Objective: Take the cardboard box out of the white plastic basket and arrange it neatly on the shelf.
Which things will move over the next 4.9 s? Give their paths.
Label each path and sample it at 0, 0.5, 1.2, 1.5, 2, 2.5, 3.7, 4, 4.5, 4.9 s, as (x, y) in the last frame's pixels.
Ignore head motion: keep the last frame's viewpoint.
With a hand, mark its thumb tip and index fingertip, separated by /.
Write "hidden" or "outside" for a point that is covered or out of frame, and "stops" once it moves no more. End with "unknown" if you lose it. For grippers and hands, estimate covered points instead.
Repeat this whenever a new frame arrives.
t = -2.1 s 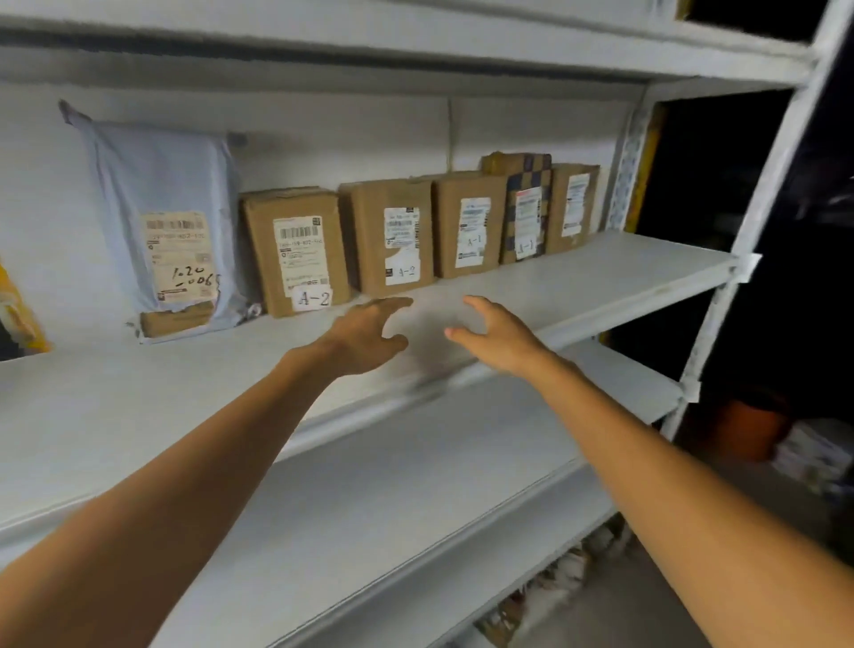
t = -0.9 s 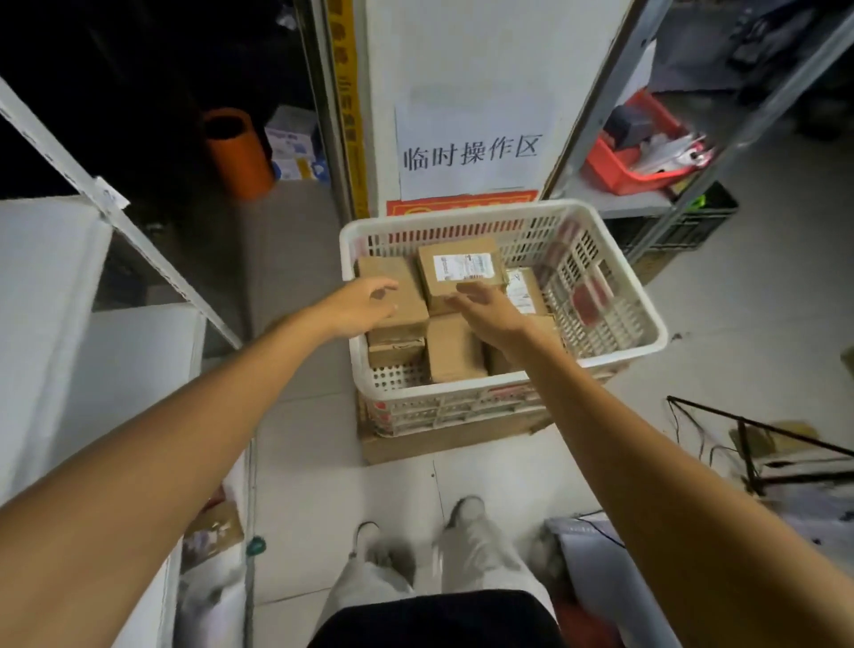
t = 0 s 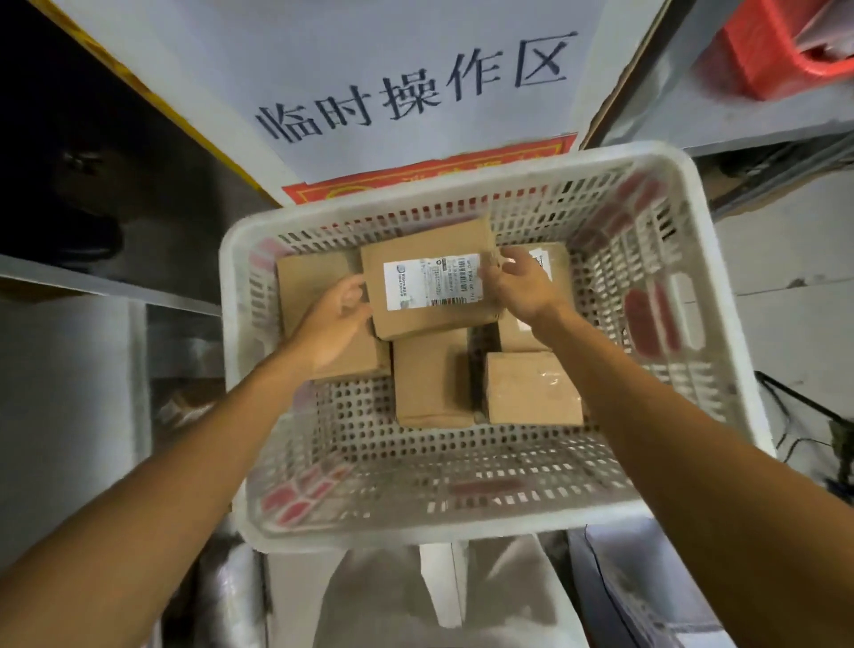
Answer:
flat cardboard box with white shipping label: (431, 279) (435, 279) (462, 301) (449, 302) (376, 282) hidden hidden hidden hidden hidden
left hand: (372, 305)/(369, 277) (387, 295)/(383, 268) (429, 320)/(396, 282) (420, 328)/(387, 289) (320, 342)/(272, 269) unknown
right hand: (479, 267)/(494, 255) (465, 265)/(488, 259) (491, 301)/(505, 290) (489, 307)/(495, 287) (445, 308)/(455, 254) unknown

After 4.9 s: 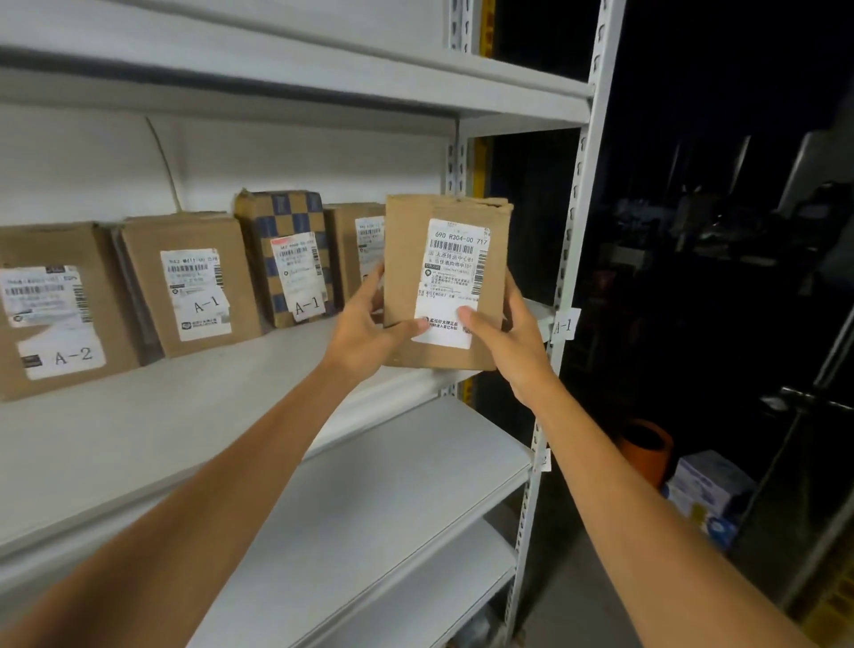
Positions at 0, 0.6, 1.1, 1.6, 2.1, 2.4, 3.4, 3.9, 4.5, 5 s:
flat cardboard box with white shipping label: (446, 282) (469, 256) (457, 242) (441, 238) stops
left hand: (435, 325)/(396, 262) (462, 291)/(429, 250) (443, 274)/(453, 238) (428, 266)/(446, 234) (468, 284)/(470, 263) (479, 292)/(480, 266) outside outside outside outside
right hand: (459, 312)/(489, 265) (478, 278)/(491, 266) (462, 259)/(473, 256) (446, 260)/(457, 255) (472, 260)/(472, 249) (494, 276)/(508, 256) outside outside outside outside

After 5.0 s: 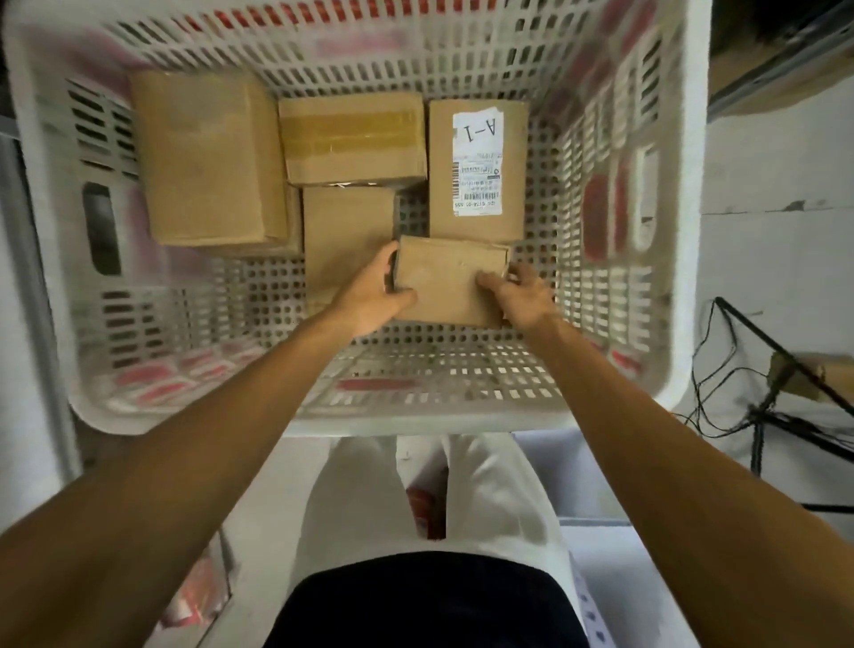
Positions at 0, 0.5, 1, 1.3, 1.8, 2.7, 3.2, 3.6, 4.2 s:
cardboard box with A-1 label: (451, 281) (453, 277) (428, 242) (261, 158) hidden hidden hidden hidden hidden
left hand: (415, 298)/(402, 248) (419, 286)/(411, 250) (334, 305)/(332, 213) (117, 282)/(17, 97) unknown
right hand: (478, 273)/(496, 264) (481, 265)/(495, 260) (458, 233)/(489, 243) (222, 92)/(317, 129) unknown

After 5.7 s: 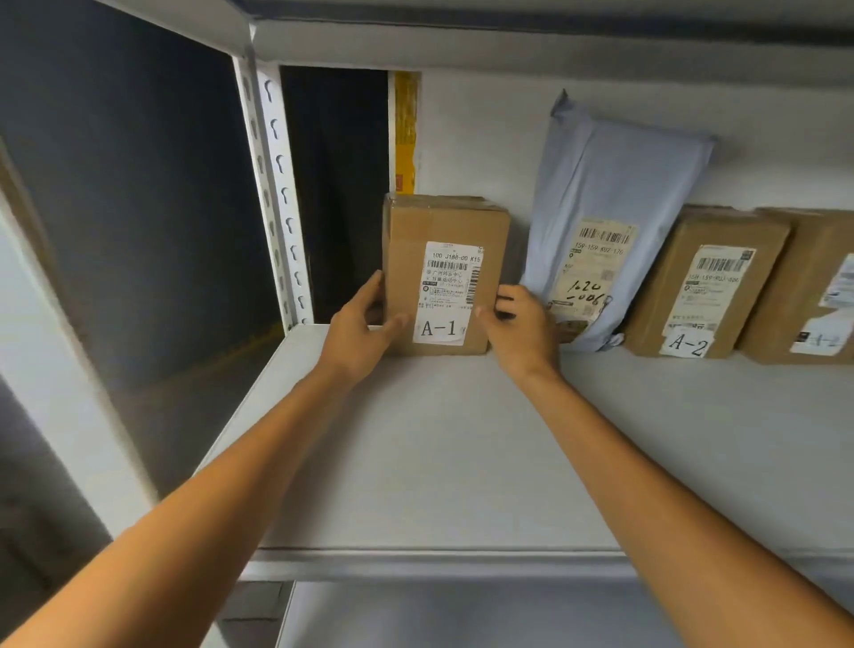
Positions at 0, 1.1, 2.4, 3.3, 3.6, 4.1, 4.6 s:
cardboard box with A-1 label: (443, 277) (557, 316) stops
left hand: (406, 314)/(382, 267) outside unknown
right hand: (480, 309)/(486, 295) outside unknown

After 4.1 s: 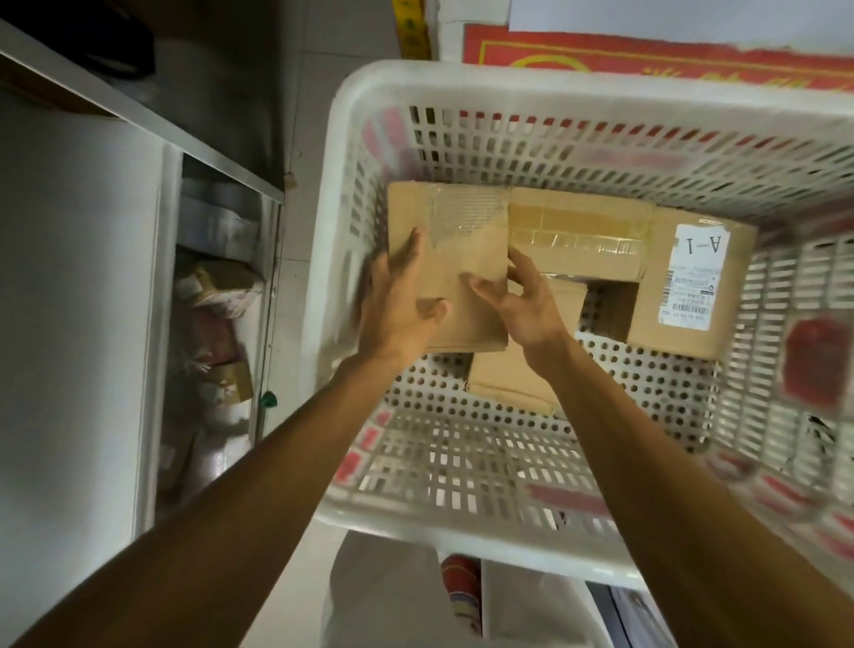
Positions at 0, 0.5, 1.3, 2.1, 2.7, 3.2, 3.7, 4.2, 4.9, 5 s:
worn taped cardboard box: (448, 266) (450, 297) (691, 120) hidden hidden hidden hidden hidden hidden hidden
left hand: (445, 298)/(412, 222) (455, 338)/(402, 277) (567, 313)/outside unknown
right hand: (468, 276)/(493, 245) (472, 315)/(488, 280) (752, 305)/(795, 93) unknown

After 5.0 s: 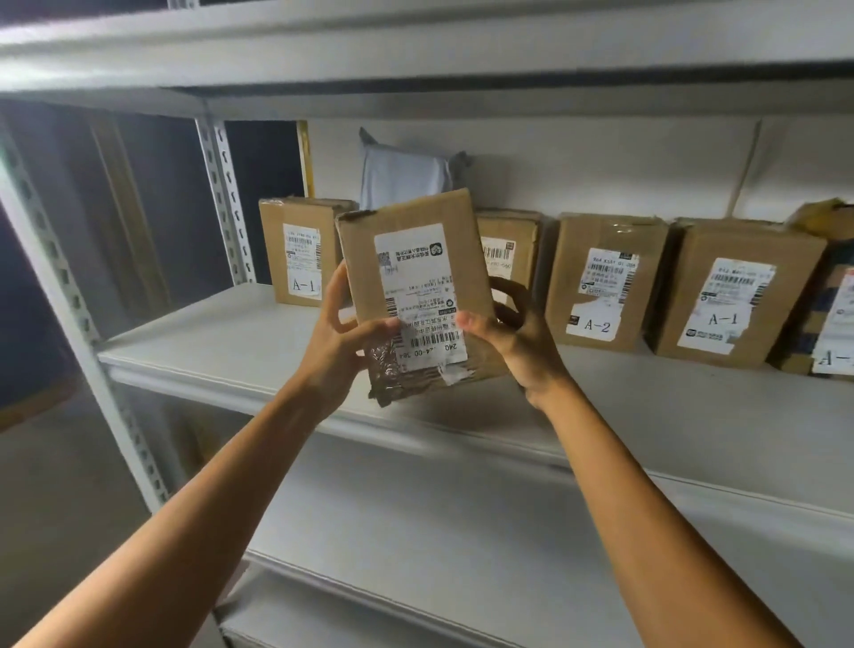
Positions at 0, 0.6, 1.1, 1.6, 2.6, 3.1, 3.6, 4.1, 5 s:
worn taped cardboard box: (420, 294) (318, 253) (285, 276) (269, 263) (265, 261) (265, 265) (265, 265) hidden hidden
left hand: (404, 328)/(369, 267) (296, 272)/(297, 271) (263, 277)/(228, 225) (243, 273)/(223, 259) (253, 280)/(240, 257) (232, 287)/(244, 276) (485, 364)/(509, 326) outside unknown
right hand: (452, 323)/(475, 291) (335, 295)/(365, 276) (305, 293)/(339, 260) (287, 265)/(325, 267) (272, 274)/(309, 250) (291, 291)/(308, 272) (519, 370)/(570, 339) outside unknown

